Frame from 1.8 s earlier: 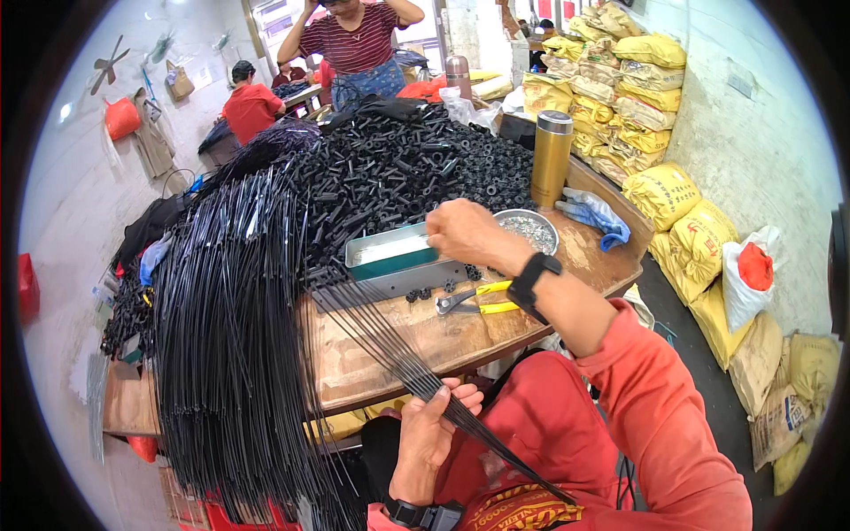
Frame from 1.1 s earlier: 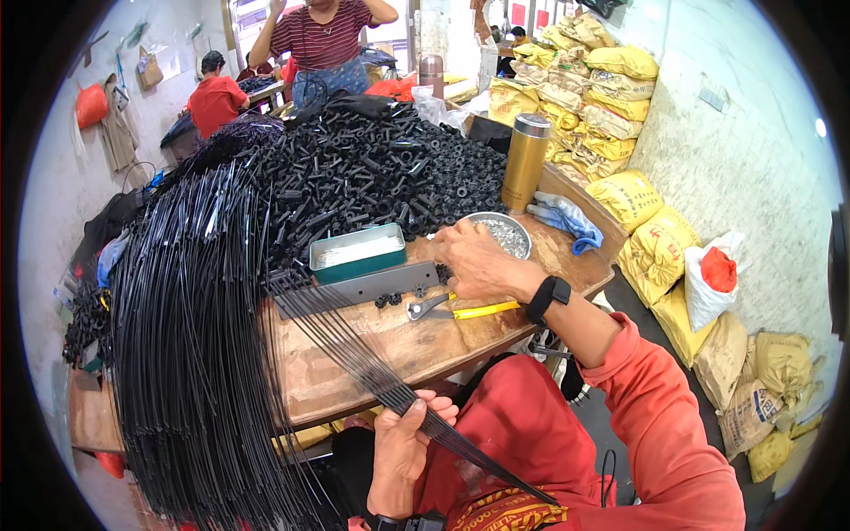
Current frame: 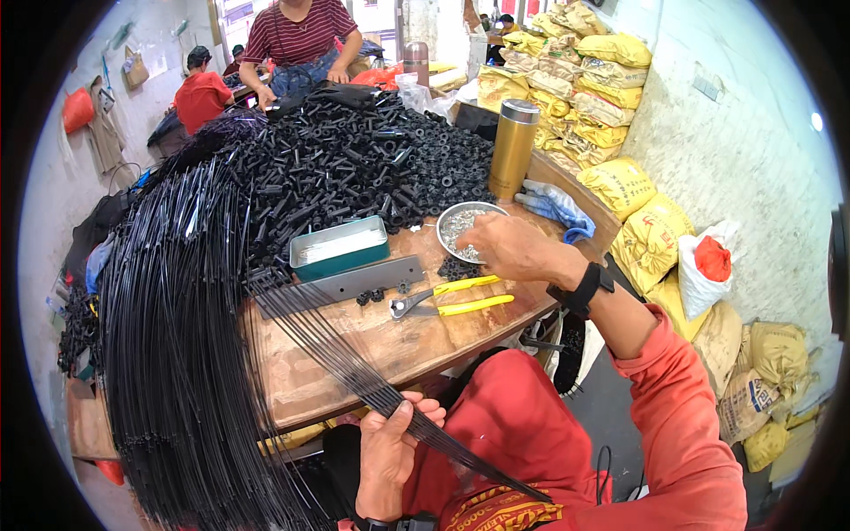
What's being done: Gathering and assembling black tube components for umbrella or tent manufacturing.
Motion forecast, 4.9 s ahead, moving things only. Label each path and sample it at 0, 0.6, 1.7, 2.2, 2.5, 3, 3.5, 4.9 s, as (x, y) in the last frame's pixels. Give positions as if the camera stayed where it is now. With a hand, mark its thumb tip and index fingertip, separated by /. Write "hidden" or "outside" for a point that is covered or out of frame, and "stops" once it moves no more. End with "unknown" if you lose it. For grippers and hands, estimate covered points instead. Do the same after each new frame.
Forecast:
right hand: (482, 256)/(462, 246) (466, 267)/(451, 255) (431, 280)/(408, 264) (415, 263)/(412, 262) (404, 252)/(404, 251) (419, 243)/(419, 242) (478, 254)/(481, 252) (431, 435)/(452, 438)

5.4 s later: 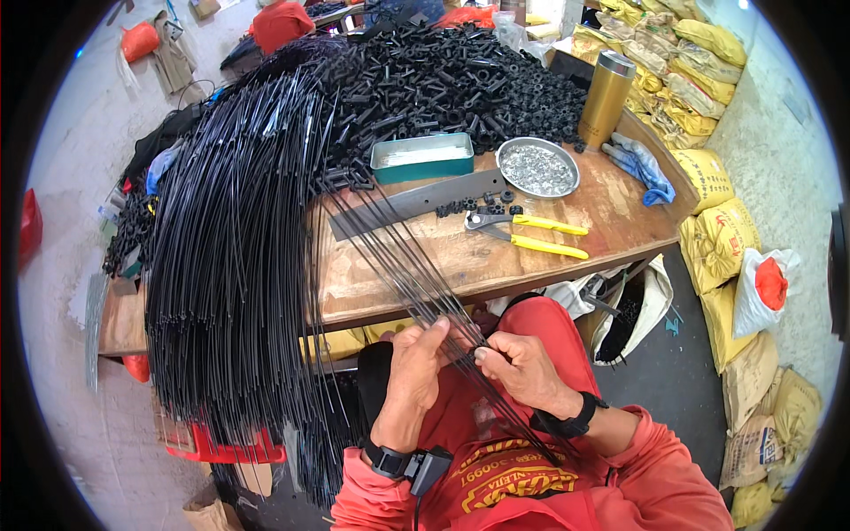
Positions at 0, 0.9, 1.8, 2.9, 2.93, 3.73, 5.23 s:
bundle of black umbrella ribs: (446, 327) (502, 319) (528, 294) (556, 286) (550, 288) (550, 293) (532, 325)
left hand: (443, 318)/(457, 323) (424, 335)/(439, 337) outside outside outside outside outside
right hand: (481, 354)/(492, 366) (515, 345)/(508, 345) (554, 336)/(534, 331) (574, 324)/(564, 333) (572, 326)/(562, 334) (570, 339)/(560, 343) (561, 383)/(547, 387)

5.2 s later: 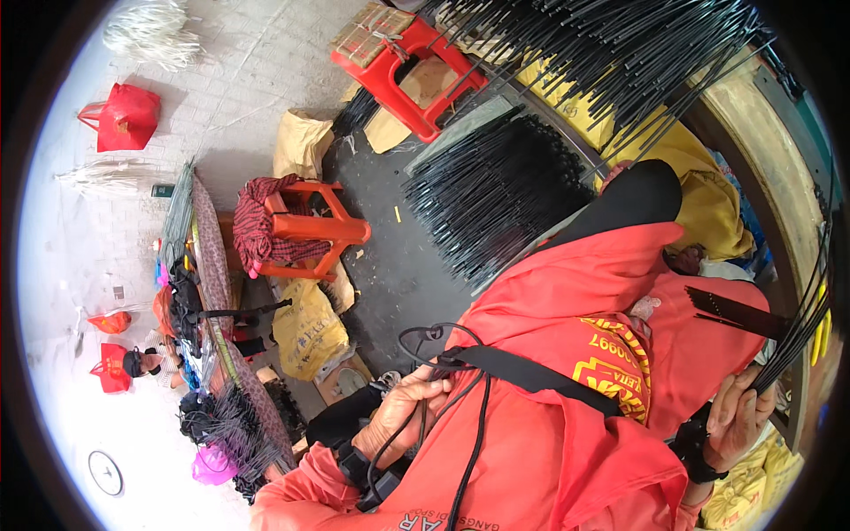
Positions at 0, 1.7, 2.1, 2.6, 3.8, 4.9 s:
bundle of black umbrella ribs: (794, 339) (811, 318) (800, 285) (788, 262) (819, 168) hidden
left hand: (440, 383)/(450, 362) (834, 282)/(819, 302) (791, 259)/(810, 239) (791, 260)/(794, 262) unknown
right hand: (752, 393)/(741, 379) (796, 344)/(785, 321) (784, 324)/(767, 309) (783, 325)/(761, 305) (783, 267)/(770, 242) (751, 211)/(736, 196)

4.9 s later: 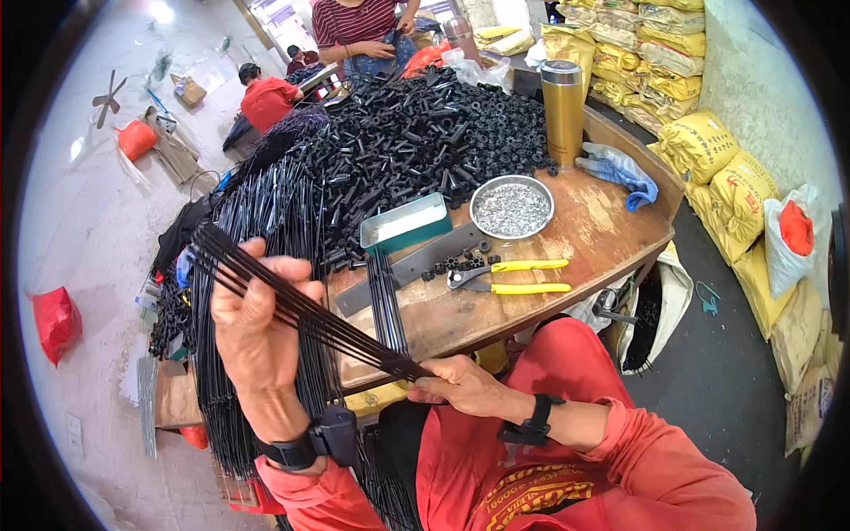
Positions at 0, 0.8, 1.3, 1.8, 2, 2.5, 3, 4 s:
bundle of black umbrella ribs: (325, 325) (371, 329) (371, 318) (398, 324) (397, 320) (388, 313) stops
left hand: (261, 288)/(254, 236) (367, 291)/(376, 277) (375, 290)/(385, 284) (386, 284)/(392, 270) (387, 284)/(395, 265) (376, 277)/(370, 253) (374, 281)/(367, 265) (340, 267)/(358, 248)
right hand: (419, 381)/(411, 384) (469, 394)/(471, 377) (549, 446)/(550, 437) (504, 213)/(493, 232) (472, 241)/(463, 258) (409, 341)/(407, 317) (390, 350)/(401, 343) (385, 344)/(396, 338)

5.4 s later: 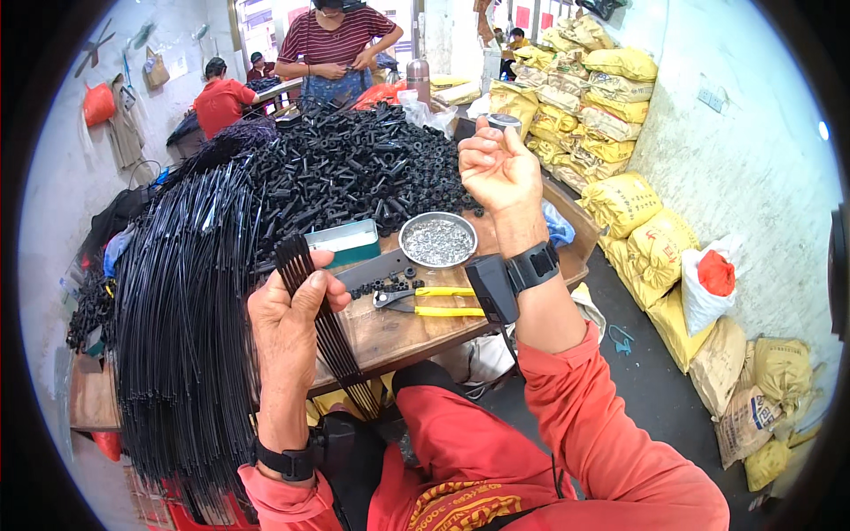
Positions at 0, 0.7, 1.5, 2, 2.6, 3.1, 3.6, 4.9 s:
bundle of black umbrella ribs: (328, 332) (321, 333) (321, 336) (313, 332) (313, 324) (312, 332) (314, 338) (303, 335)
left hand: (323, 270)/(326, 259) (306, 281)/(315, 269) (308, 277)/(312, 258) (298, 280)/(310, 267) (317, 292)/(321, 276) (316, 294)/(316, 288) (311, 300)/(320, 293) (284, 304)/(276, 272)
right hand: (509, 125)/(482, 119) (457, 141)/(428, 143) (469, 151)/(436, 144) (361, 188)/(339, 216) (308, 300)/(291, 264) (269, 287)/(258, 285) (260, 290)/(253, 284) (335, 242)/(336, 246)

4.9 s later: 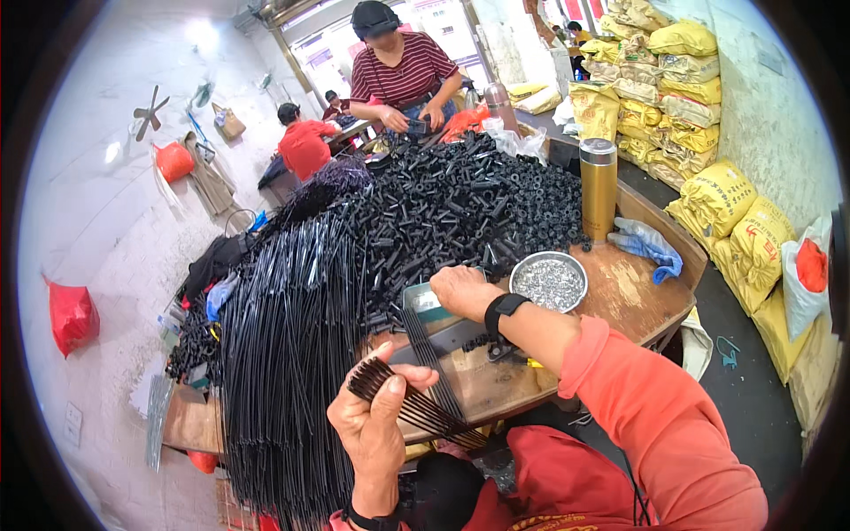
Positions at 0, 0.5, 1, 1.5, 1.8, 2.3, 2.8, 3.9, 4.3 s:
thin metal wire: hidden (432, 281) (409, 277) (429, 326) (427, 340) (408, 353) (405, 360) (388, 365) (386, 366)
left hand: (396, 379)/(385, 346) (391, 367)/(399, 351) (391, 364)/(381, 335) (390, 362)/(382, 333) (406, 360)/(401, 330) (406, 368)/(405, 339) (415, 376)/(406, 347) (421, 385)/(426, 363) (417, 386)/(425, 366)
right hand: (443, 290)/(444, 292) (452, 281)/(453, 281) (444, 274)/(444, 278) (493, 309)/(485, 310) (473, 338)/(484, 339) (452, 356)/(442, 354) (446, 364)/(437, 360) (444, 370)/(448, 361) (441, 367)/(445, 361)

